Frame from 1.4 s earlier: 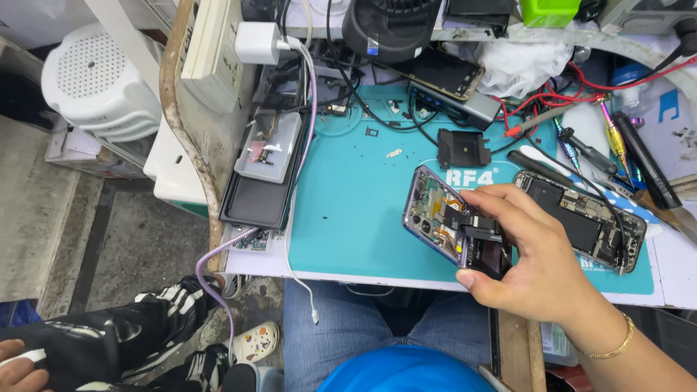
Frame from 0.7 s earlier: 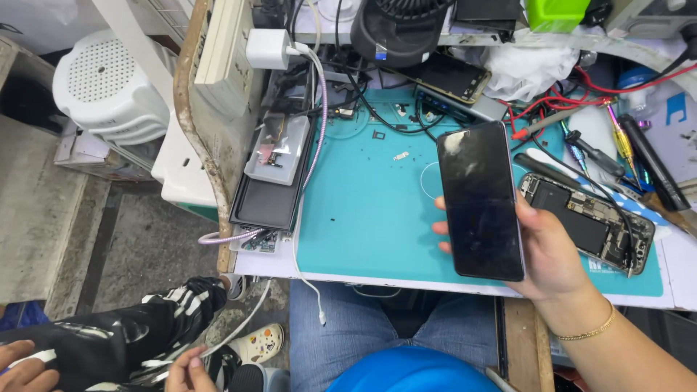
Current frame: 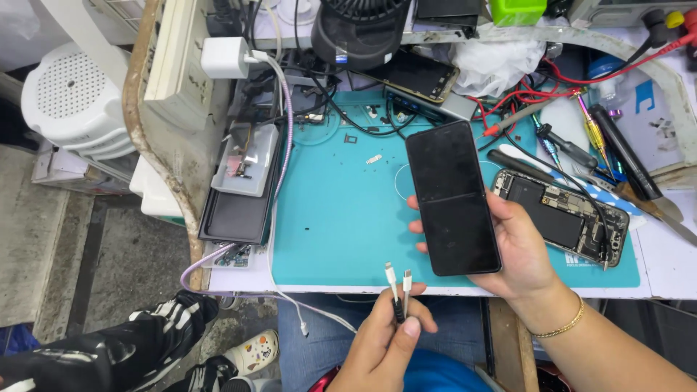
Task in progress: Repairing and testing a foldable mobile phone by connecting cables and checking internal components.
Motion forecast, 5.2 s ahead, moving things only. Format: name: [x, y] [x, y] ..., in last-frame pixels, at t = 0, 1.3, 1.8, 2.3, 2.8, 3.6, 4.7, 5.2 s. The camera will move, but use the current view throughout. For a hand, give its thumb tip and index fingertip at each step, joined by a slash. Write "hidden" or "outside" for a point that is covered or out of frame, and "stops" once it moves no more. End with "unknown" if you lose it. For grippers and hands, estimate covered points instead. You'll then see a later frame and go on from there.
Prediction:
purple foldable phone with open back: [453, 199] [470, 189] [472, 189] [477, 185] [441, 214] [437, 211] [462, 206] [462, 213]
left hand: [413, 318]/[425, 284] [453, 280]/[478, 305] [454, 275]/[479, 298] [460, 272]/[485, 291] [398, 310]/[388, 266] [367, 249]/[351, 211] [384, 237]/[379, 211] [384, 238]/[385, 218]
right hand: [488, 193]/[429, 182] [507, 188]/[446, 173] [508, 190]/[447, 171] [512, 190]/[460, 170] [432, 275]/[477, 194] [448, 249]/[441, 194] [504, 195]/[436, 190] [507, 204]/[436, 197]

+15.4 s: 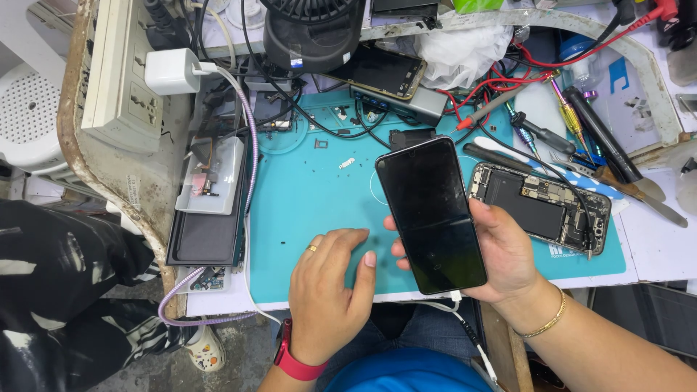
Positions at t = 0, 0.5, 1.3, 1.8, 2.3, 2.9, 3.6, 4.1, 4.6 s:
purple foldable phone with open back: [431, 217] [431, 216] [433, 214] [428, 228] [420, 234] [390, 254] [356, 216] [326, 210] [411, 227]
left hand: [368, 254]/[367, 239] [369, 254]/[367, 239] [369, 256]/[367, 240] [363, 259]/[361, 241] [377, 301]/[373, 257] [352, 301]/[373, 251] [315, 239]/[339, 222] [291, 234]/[315, 196] [350, 262]/[372, 222]
right hand: [474, 202]/[409, 198] [474, 203]/[408, 198] [473, 203]/[407, 194] [461, 231]/[403, 204] [440, 246]/[404, 200] [420, 279]/[415, 209] [421, 272]/[413, 239] [423, 274]/[411, 247] [457, 242]/[450, 201]

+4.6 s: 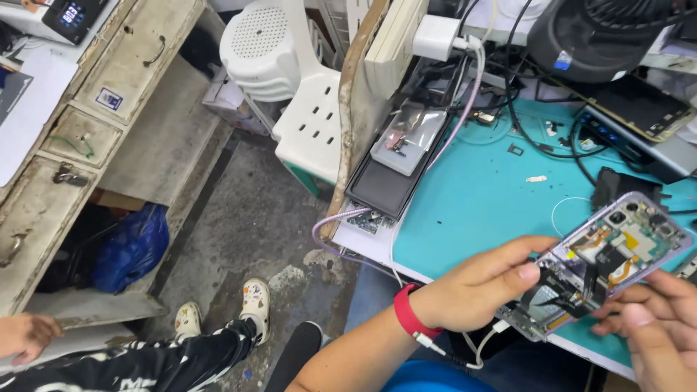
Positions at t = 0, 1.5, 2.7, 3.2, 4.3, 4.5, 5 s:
purple foldable phone with open back: [594, 269] [617, 328] [613, 330] [620, 329] [589, 292] [589, 293] [594, 289]
left hand: [532, 268]/[561, 244] [573, 318]/[585, 306] [570, 319]/[592, 311] [579, 321]/[594, 307] [551, 294]/[560, 273] [563, 294]/[563, 280] [535, 274]/[556, 267]
right hand: [633, 311]/[642, 265] [632, 319]/[626, 309] [628, 319]/[623, 311] [625, 316]/[623, 308] [612, 317]/[615, 302] [613, 319]/[616, 303] [618, 315]/[618, 301]

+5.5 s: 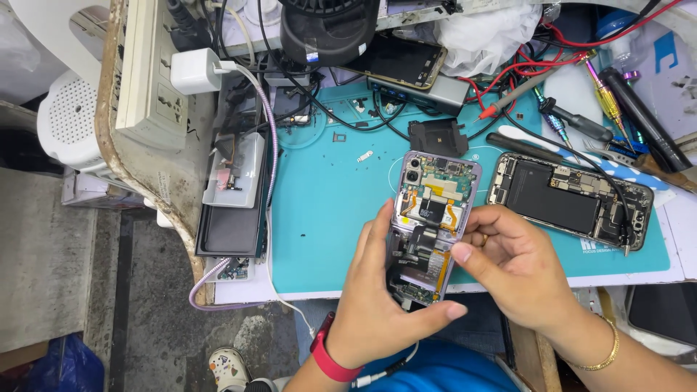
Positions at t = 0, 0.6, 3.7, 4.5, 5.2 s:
purple foldable phone with open back: [430, 229] [329, 222] [321, 240] [319, 234] [298, 250]
left hand: [458, 308]/[387, 200] [295, 269]/[360, 207] [301, 265]/[309, 240] [283, 254]/[300, 225] outside
right hand: [457, 251]/[456, 227] [469, 251]/[444, 234] [481, 237]/[480, 228] outside outside

